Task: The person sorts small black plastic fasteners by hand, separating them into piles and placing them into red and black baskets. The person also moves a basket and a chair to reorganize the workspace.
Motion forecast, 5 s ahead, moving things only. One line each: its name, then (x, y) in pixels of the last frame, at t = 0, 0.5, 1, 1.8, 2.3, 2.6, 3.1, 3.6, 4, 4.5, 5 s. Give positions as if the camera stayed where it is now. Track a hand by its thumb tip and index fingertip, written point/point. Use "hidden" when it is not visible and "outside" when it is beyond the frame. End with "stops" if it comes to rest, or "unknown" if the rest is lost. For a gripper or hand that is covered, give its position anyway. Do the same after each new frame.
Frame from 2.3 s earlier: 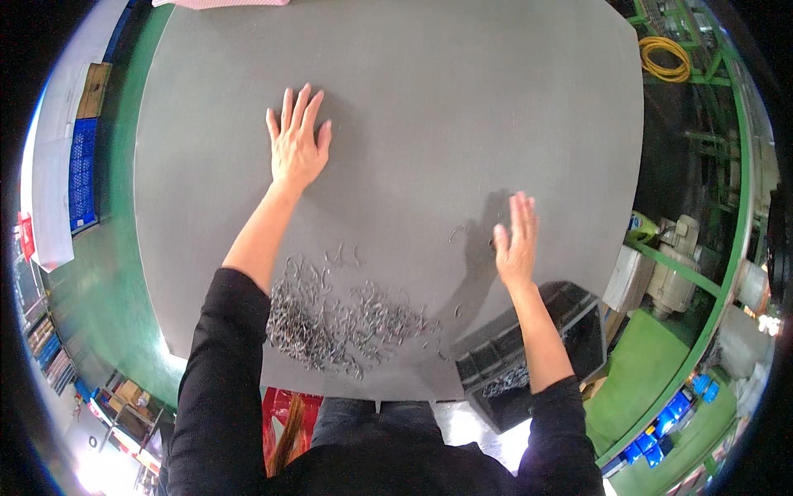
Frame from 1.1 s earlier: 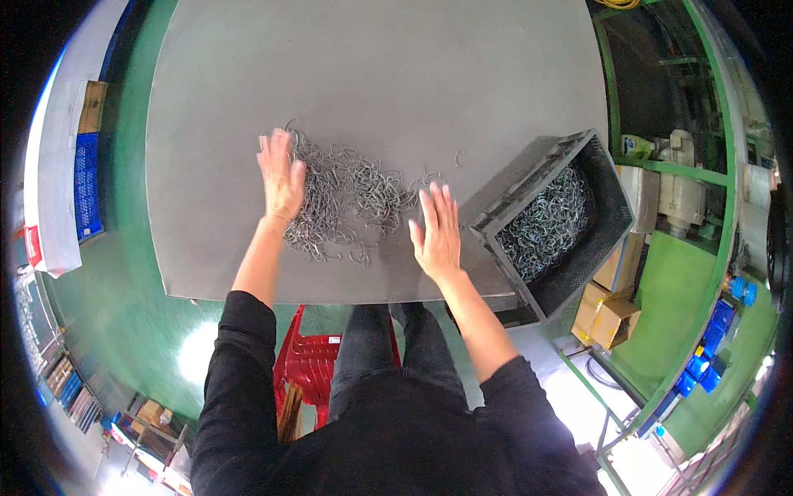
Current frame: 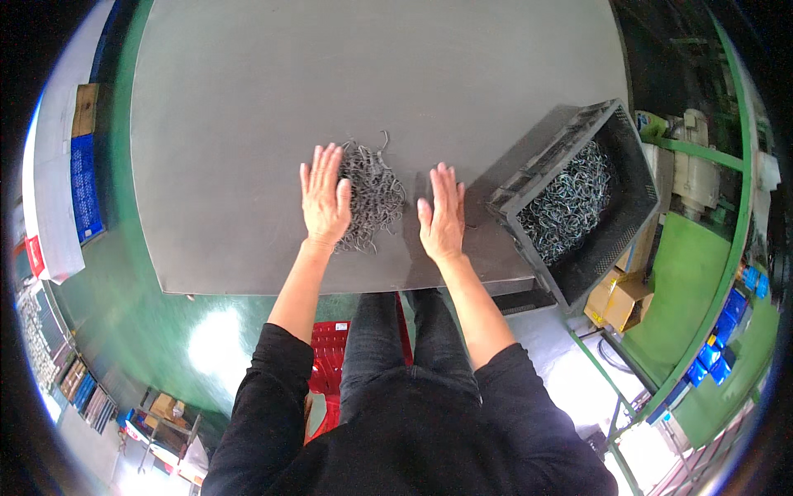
pile of small metal hooks: (365, 196) (379, 203) (379, 203) (387, 189) (481, 212) (516, 255) (509, 274) stops
black plastic crate full of metal hooks: (572, 205) (572, 205) (578, 129) (564, 118) (564, 118) (564, 118) (564, 118) (564, 118) (553, 102) (504, 199) (578, 228)
left hand: (346, 178)/(338, 149) (507, 227)/(493, 187) (541, 54)/(519, 26) (402, 155)/(411, 134) (511, 205)/(525, 195) (550, 262)/(562, 254) (539, 292)/(550, 284) (443, 70)/(415, 51) (466, 75)/(443, 73) (399, 233)/(369, 224) (566, 273)/(581, 272)
right hand: (423, 199)/(439, 171) (557, 310)/(542, 303) (543, 182)/(527, 188) (352, 230)/(337, 206) (457, 248)/(456, 228) (499, 288)/(501, 272) (520, 307)/(523, 298) (605, 216)/(610, 206) (589, 169)/(591, 162) (573, 253)/(577, 239) (590, 262)/(591, 229)

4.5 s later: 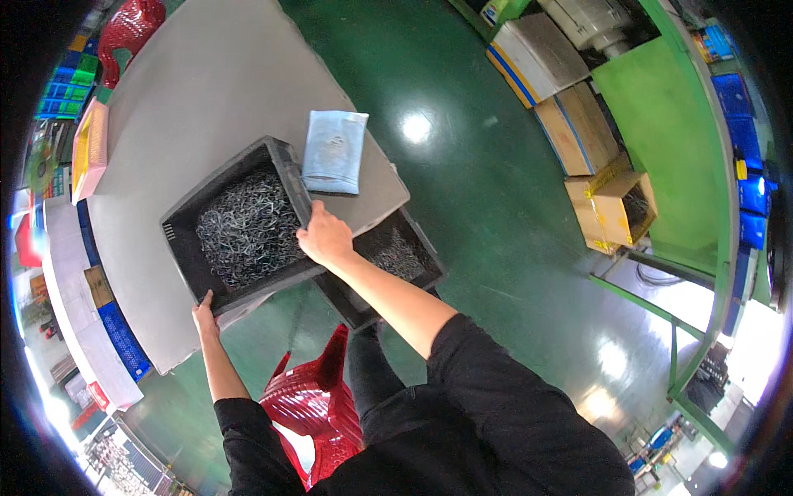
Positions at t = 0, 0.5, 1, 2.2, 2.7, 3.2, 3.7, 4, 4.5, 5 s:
black plastic crate full of metal hooks: (242, 229) (248, 219) (271, 214) stops
left hand: (209, 290)/(205, 291) (254, 263)/(223, 263) (374, 221)/(350, 216) (391, 226)/(360, 222) (379, 203)/(371, 195) (363, 222)/(365, 218) (385, 297)/(385, 305) (378, 205)/(389, 218) (370, 178)/(377, 186) (358, 170)/(356, 173)
right hand: (303, 230)/(317, 211) (294, 233)/(315, 193) (485, 148)/(484, 150) (400, 201)/(399, 199) (455, 230)/(449, 226) (432, 219)/(429, 217) (330, 166)/(330, 165) (333, 172)/(332, 171) (329, 166)/(329, 166) (344, 164)/(343, 163)

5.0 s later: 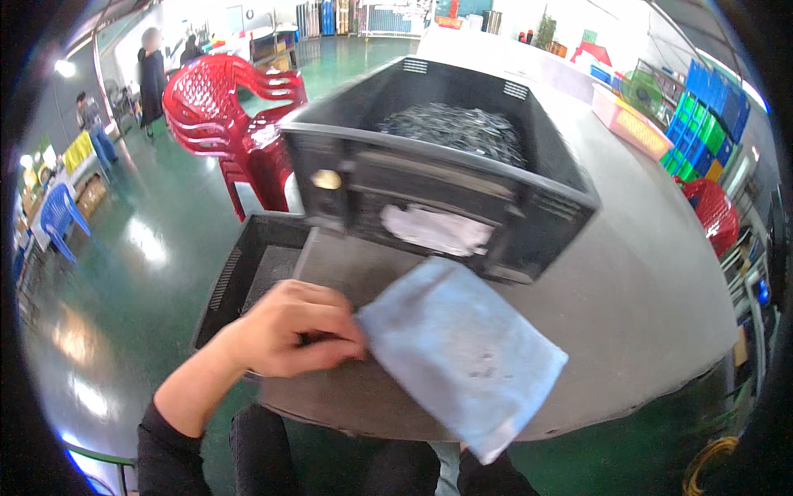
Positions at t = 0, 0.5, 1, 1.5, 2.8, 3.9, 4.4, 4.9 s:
black plastic crate full of metal hooks: (440, 167) (440, 167) (440, 167) (448, 173) (301, 294) (286, 279) (299, 276) (299, 276)
left hand: (342, 355)/(344, 350) (347, 385)/(345, 373) (356, 374)/(361, 367) (435, 236)/(425, 284) (259, 379)/(268, 392) (134, 316)/(142, 323) (202, 124)/(208, 117) (217, 116)/(222, 120)
right hand: (450, 392)/(452, 391) (382, 465)/(384, 463) (426, 108)/(434, 82) (504, 126)/(502, 109) (359, 204)/(357, 204) (307, 221)/(306, 196) (304, 204)/(304, 209) (324, 248)/(327, 249)

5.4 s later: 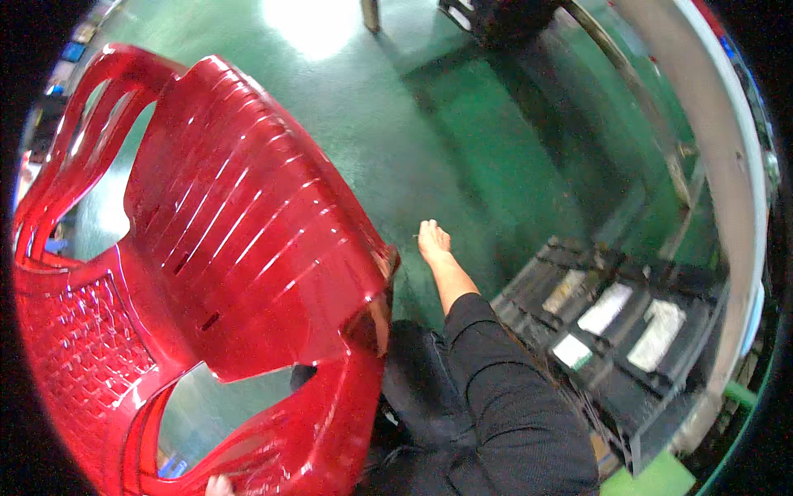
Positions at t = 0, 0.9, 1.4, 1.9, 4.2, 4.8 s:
small metal hook: (418, 234) (549, 462) (592, 449) hidden hidden hidden
left hand: outside/(227, 495) (609, 472)/(639, 447) (612, 451)/(619, 436) (618, 458)/(627, 443) (109, 437)/(111, 432) (115, 417)/(119, 416)
right hand: (424, 234)/(426, 229) (550, 456)/(549, 452) (586, 451)/(584, 448) (605, 430)/(597, 423) unknown

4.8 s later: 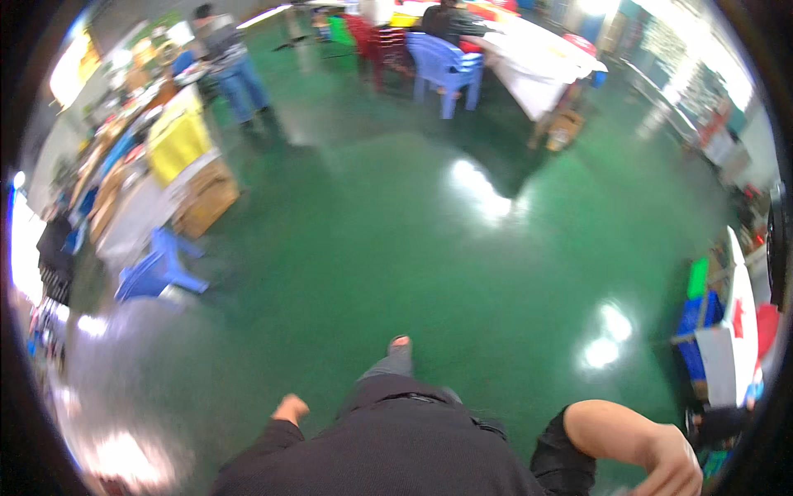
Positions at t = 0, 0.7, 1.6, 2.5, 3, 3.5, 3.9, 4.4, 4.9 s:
left hand: (309, 409)/(307, 405) (429, 184)/(428, 188) (514, 19)/(517, 21) outside outside outside (515, 15)/(514, 16) (513, 36)/(512, 37) (512, 36)/(510, 39)

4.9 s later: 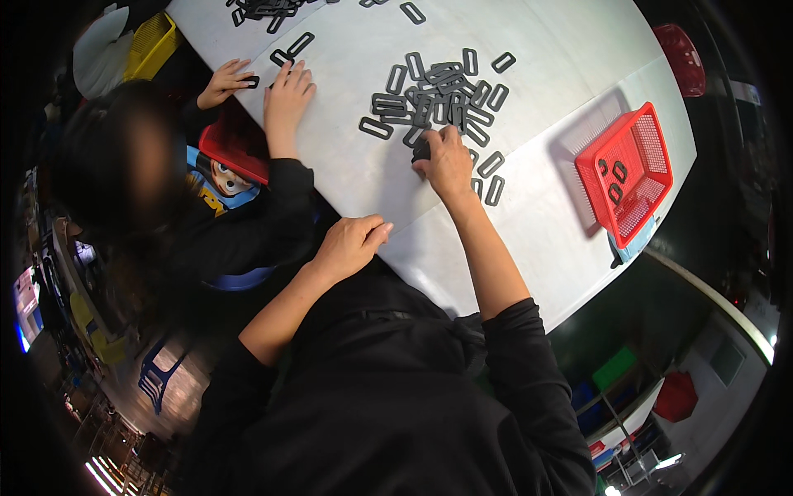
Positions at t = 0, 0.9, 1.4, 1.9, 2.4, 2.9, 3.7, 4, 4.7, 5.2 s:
black plastic rectangular loop: (421, 151) (426, 218) (418, 216) (404, 238) (408, 244) (404, 235) (398, 221) (396, 244) (406, 245) hidden
left hand: (388, 224)/(378, 237) (400, 201)/(414, 211) (383, 196)/(411, 205) (370, 200)/(407, 199) (388, 227)/(407, 211) (408, 231)/(412, 227) (382, 228)/(390, 222) (395, 232)/(401, 230) (385, 238)/(397, 235) (310, 150)/(349, 137)
right hand: (421, 162)/(427, 139) (463, 221)/(445, 220) (437, 231)/(432, 218) (433, 253)/(439, 221) (435, 250)/(440, 222) (439, 175)/(444, 157) (468, 145)/(466, 137) (437, 146)/(432, 141) (461, 142)/(457, 139) (349, 219)/(347, 200)

